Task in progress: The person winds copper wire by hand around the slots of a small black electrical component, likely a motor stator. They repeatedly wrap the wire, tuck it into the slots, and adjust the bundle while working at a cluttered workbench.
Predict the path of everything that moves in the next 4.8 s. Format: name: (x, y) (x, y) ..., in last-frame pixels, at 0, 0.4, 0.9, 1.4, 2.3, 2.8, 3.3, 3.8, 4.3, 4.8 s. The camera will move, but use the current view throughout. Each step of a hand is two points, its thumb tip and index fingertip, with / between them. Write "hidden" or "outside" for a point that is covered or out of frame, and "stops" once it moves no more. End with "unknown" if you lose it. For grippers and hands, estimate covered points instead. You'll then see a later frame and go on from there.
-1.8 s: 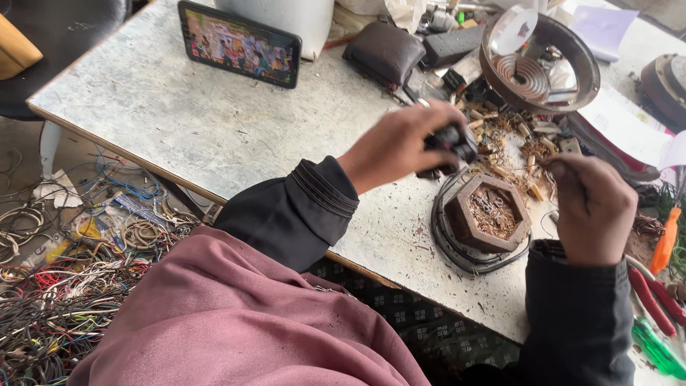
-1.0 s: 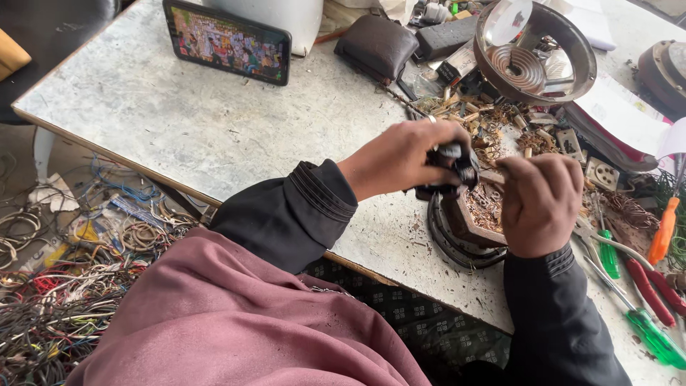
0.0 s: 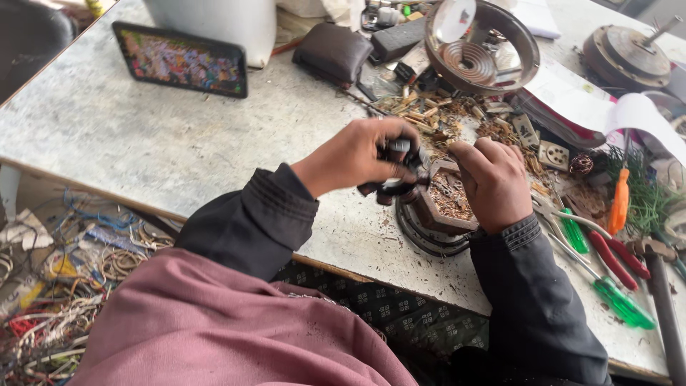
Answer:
black motor stator with copper coils: (397, 169) (396, 172) (364, 101) (390, 148) (387, 152) (386, 147) (385, 143) (370, 112) (387, 152) (384, 155)
thin copper wire strand: (444, 153) (449, 154) (449, 136) (463, 133) (443, 154) (447, 129) (425, 151) (420, 151) (460, 126) (412, 137)
left hand: (412, 181)/(418, 150) (406, 185)/(414, 149) (378, 110)/(369, 76) (396, 158)/(397, 127) (394, 166)/(396, 135) (401, 147)/(392, 121) (395, 149)/(393, 119) (382, 121)/(372, 89) (396, 162)/(396, 131) (400, 163)/(395, 133)
right hand: (456, 158)/(452, 149) (462, 159)/(459, 147) (468, 145)/(463, 140) (485, 146)/(486, 109) (460, 161)/(459, 155) (452, 146)/(455, 115) (443, 162)/(437, 153) (441, 166)/(431, 156) (475, 129)/(472, 108) (434, 160)/(419, 132)

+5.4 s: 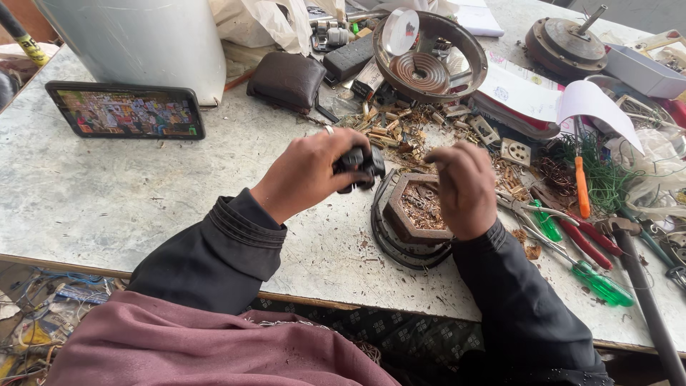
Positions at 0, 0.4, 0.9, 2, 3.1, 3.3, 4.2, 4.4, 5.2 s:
black motor stator with copper coils: (357, 166) (357, 170) (346, 153) (360, 177) (349, 155) (365, 187) (346, 152) (363, 177) (348, 154)
thin copper wire strand: (418, 161) (415, 141) (382, 168) (425, 141) (402, 171) (427, 151) (400, 171) (424, 165) (435, 141)
left hand: (369, 178)/(365, 146) (373, 173)/(364, 144) (362, 153)/(345, 124) (368, 188)/(369, 152) (366, 157)/(354, 127) (379, 199)/(380, 168) (364, 156)/(350, 126) (381, 182)/(381, 157) (361, 159)/(354, 123)
right hand: (440, 158)/(430, 157) (431, 146)/(419, 127) (402, 181)/(393, 172) (444, 140)/(440, 131) (423, 168)/(418, 167) (450, 143)/(439, 147) (413, 177)/(414, 173) (438, 157)/(438, 160) (454, 140)/(452, 141)

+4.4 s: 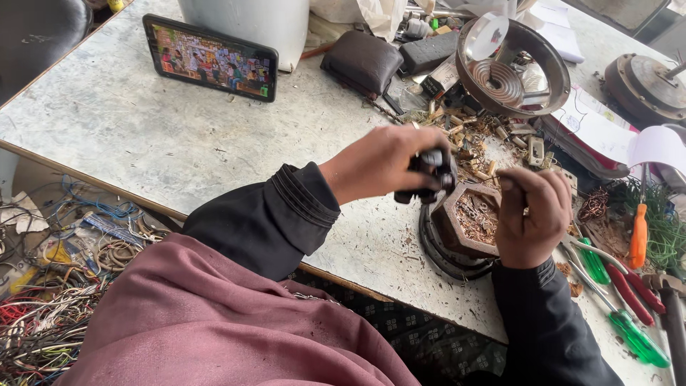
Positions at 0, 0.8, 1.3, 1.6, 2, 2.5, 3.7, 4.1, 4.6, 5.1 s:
black motor stator with copper coils: (426, 175) (415, 149) (410, 151) (417, 181) (413, 142) (426, 151) (402, 130) (406, 157) (413, 163) (413, 161)
thin copper wire strand: (489, 176) (504, 154) (446, 148) (450, 162) (447, 169) (460, 161) (458, 174) (484, 152) (447, 172) (445, 181)
left hand: (443, 184)/(448, 159) (427, 157)/(430, 119) (431, 156)/(425, 122) (434, 192)/(437, 159) (433, 150)/(428, 116) (443, 161)/(444, 128) (417, 120)/(409, 101) (422, 146)/(418, 131) (423, 151)/(419, 127) (426, 153)/(417, 135)
right hand: (506, 171)/(506, 174) (525, 157)/(523, 157) (460, 187)/(450, 162) (463, 177)/(454, 159) (471, 187)/(466, 179) (472, 168)/(465, 160) (480, 186)/(472, 181) (510, 161)/(502, 152) (449, 189)/(455, 166) (440, 194)/(456, 187)

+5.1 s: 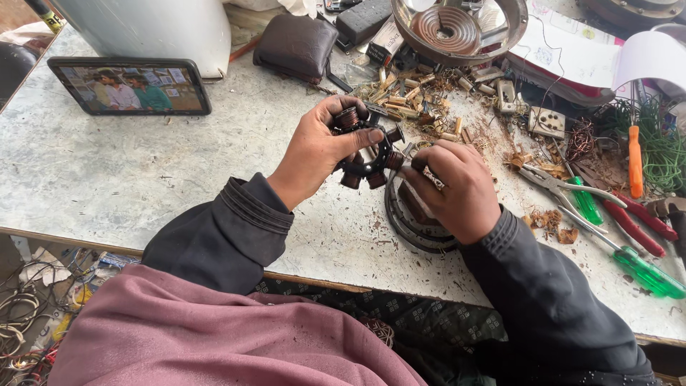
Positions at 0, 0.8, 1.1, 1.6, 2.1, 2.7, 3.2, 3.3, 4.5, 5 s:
black motor stator with copper coils: (366, 147) (350, 114) (362, 143) (372, 154) (367, 145) (396, 172) (369, 138) (365, 137) (371, 146) (371, 171)
thin copper wire strand: (406, 160) (418, 147) (455, 141) (413, 142) (418, 151) (437, 145) (447, 129) (446, 115) (420, 145) (415, 147)
left hand: (374, 137)/(366, 119) (366, 119)/(347, 88) (374, 154)/(374, 119) (390, 157)/(379, 124) (384, 145)/(373, 115) (406, 187)/(407, 152) (381, 148)/(374, 111) (382, 142)/(368, 104) (388, 150)/(377, 121) (389, 176)/(387, 140)
right hand: (404, 175)/(418, 163) (432, 157)/(431, 154) (474, 131)/(472, 136) (434, 148)/(420, 128) (430, 159)/(430, 149) (450, 147)/(446, 142) (471, 129)/(468, 123) (462, 141)/(459, 127) (437, 157)/(428, 141) (431, 161)/(422, 149)

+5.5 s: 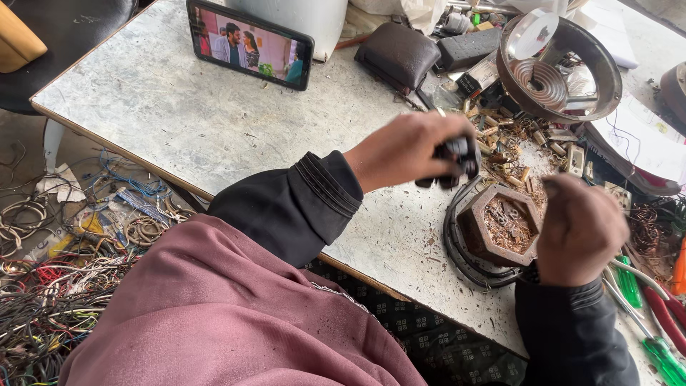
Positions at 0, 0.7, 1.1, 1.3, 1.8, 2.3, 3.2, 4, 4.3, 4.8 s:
black motor stator with copper coils: (449, 158) (454, 187) (449, 149) (451, 170) (441, 122) (456, 189) (454, 160) (447, 122) (465, 196) (459, 190)
thin copper wire strand: (532, 178) (495, 164) (483, 185) (498, 193) (483, 182) (543, 170) (481, 185) (484, 185) (550, 176) (496, 170)
left hand: (466, 169)/(472, 147) (473, 199)/(479, 164) (469, 155)/(468, 122) (462, 184)/(470, 145) (459, 127)/(450, 96) (463, 205)/(474, 177) (472, 168)/(469, 135) (465, 132)/(464, 94) (471, 213)/(487, 187) (481, 201)/(486, 164)
right hand: (555, 184)/(548, 184) (510, 192)/(506, 165) (489, 199)/(496, 189) (511, 195)/(522, 195) (492, 199)/(493, 193) (563, 166)/(566, 170) (494, 200)/(497, 192) (508, 201)/(499, 194) (574, 171)/(574, 173) (514, 199)/(506, 174)

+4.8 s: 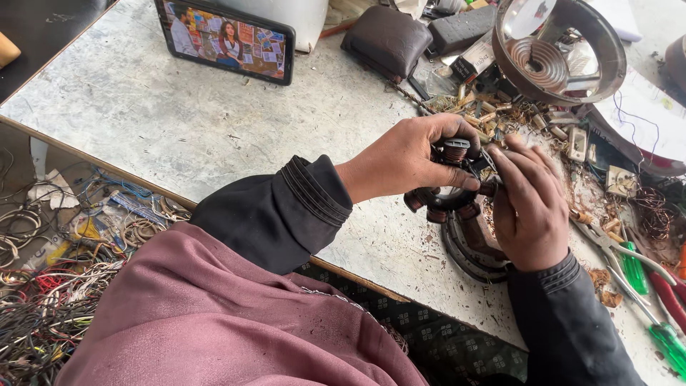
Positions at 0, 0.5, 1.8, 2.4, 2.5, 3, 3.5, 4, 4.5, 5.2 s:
black motor stator with copper coils: (450, 180) (448, 156) (444, 161) (446, 172) (445, 147) (452, 179) (447, 165) (443, 144) (455, 167) (440, 135)
thin copper wire strand: (488, 157) (491, 174) (502, 167) (484, 169) (483, 164) (514, 152) (490, 143) (479, 172) (507, 158) (463, 163)
left hand: (473, 191)/(477, 151) (466, 166)/(463, 132) (463, 173)/(463, 132) (463, 187)/(468, 152) (465, 157)/(461, 126) (461, 193)/(477, 159) (467, 175)/(468, 137) (463, 152)/(459, 121) (466, 180)/(473, 142) (455, 144)/(448, 108)
right hand: (509, 185)/(498, 160) (514, 181)/(510, 175) (515, 190)/(515, 171) (497, 173)/(493, 163) (499, 179)/(495, 166) (533, 152)/(530, 151) (506, 177)/(500, 142) (493, 182)/(489, 175) (523, 161)/(520, 162) (456, 204)/(469, 168)

